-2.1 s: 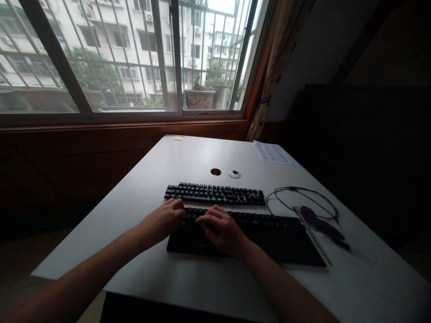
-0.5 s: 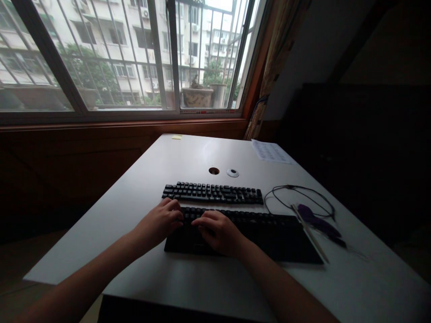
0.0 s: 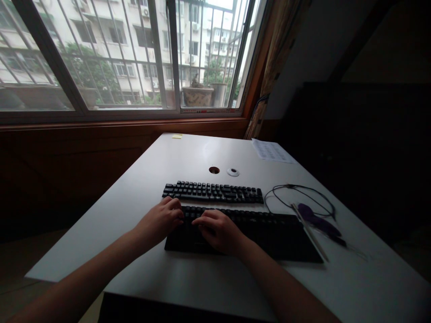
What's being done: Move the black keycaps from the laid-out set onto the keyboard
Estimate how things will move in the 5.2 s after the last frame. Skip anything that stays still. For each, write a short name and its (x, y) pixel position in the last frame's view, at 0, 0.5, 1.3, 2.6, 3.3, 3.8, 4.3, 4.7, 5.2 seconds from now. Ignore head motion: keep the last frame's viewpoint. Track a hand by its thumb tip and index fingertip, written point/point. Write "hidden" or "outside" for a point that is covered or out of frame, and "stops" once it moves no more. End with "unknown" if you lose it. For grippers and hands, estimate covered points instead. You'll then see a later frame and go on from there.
left hand: (180, 222)/(183, 220) (180, 222)/(184, 219) (173, 222)/(177, 206) (173, 223)/(176, 205) (173, 223)/(176, 206) (173, 223)/(176, 206) (173, 222)/(177, 205) (170, 203)/(175, 197) (177, 183)/(180, 182)
right hand: (202, 228)/(193, 227) (200, 229)/(193, 228) (187, 238)/(182, 220) (189, 242)/(181, 226) (190, 245)/(182, 227) (190, 247)/(182, 225) (190, 245)/(183, 224) (193, 234)/(188, 223) (200, 225)/(194, 221)

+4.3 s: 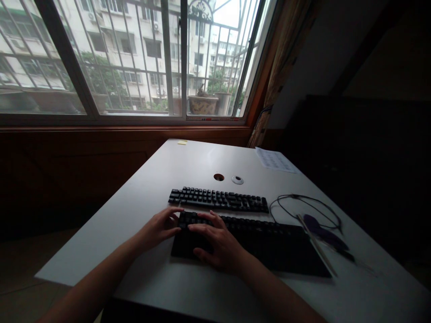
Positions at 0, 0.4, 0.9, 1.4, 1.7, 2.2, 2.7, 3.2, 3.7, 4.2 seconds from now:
black keycap: (185, 188) (185, 188) (184, 187) (174, 185) (169, 183) (166, 184) (193, 216) (195, 223) (196, 226) (197, 226)
left hand: (180, 228)/(183, 211) (178, 209)/(182, 203) (183, 189)/(186, 187) (172, 186)/(175, 185) (166, 184)/(168, 181) (169, 185)/(168, 185) (191, 219)/(192, 218) (193, 231)/(195, 226) (195, 230)/(195, 227) (196, 230)/(199, 230)
right hand: (197, 252)/(191, 230) (201, 241)/(196, 230) (208, 232)/(202, 228) (208, 232)/(201, 227) (210, 231)/(203, 225) (215, 227)/(209, 221) (219, 222)/(212, 217) (218, 223)/(211, 218) (216, 224)/(209, 220) (215, 225)/(208, 222)

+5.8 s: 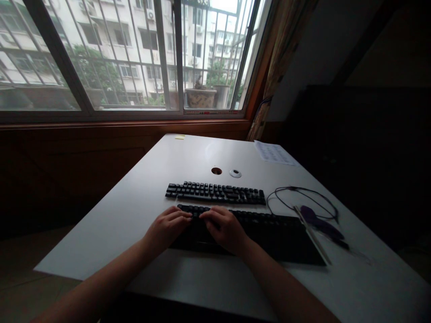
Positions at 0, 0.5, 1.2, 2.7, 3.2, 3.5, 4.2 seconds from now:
left hand: (188, 224)/(192, 224) (188, 220)/(189, 220) (190, 225)/(193, 221) (181, 221)/(182, 204) stops
right hand: (208, 221)/(201, 220) (207, 221)/(200, 220) (207, 222)/(200, 221) (195, 240)/(190, 220) (199, 237)/(191, 216) (201, 235)/(193, 217) (202, 234)/(192, 225)

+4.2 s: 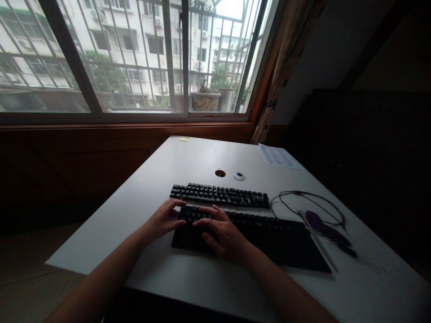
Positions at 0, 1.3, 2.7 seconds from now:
left hand: (184, 222)/(186, 205) (185, 221)/(186, 205) (186, 186)/(189, 184)
right hand: (206, 235)/(196, 226) (203, 239)/(196, 224) (211, 226)/(205, 222)

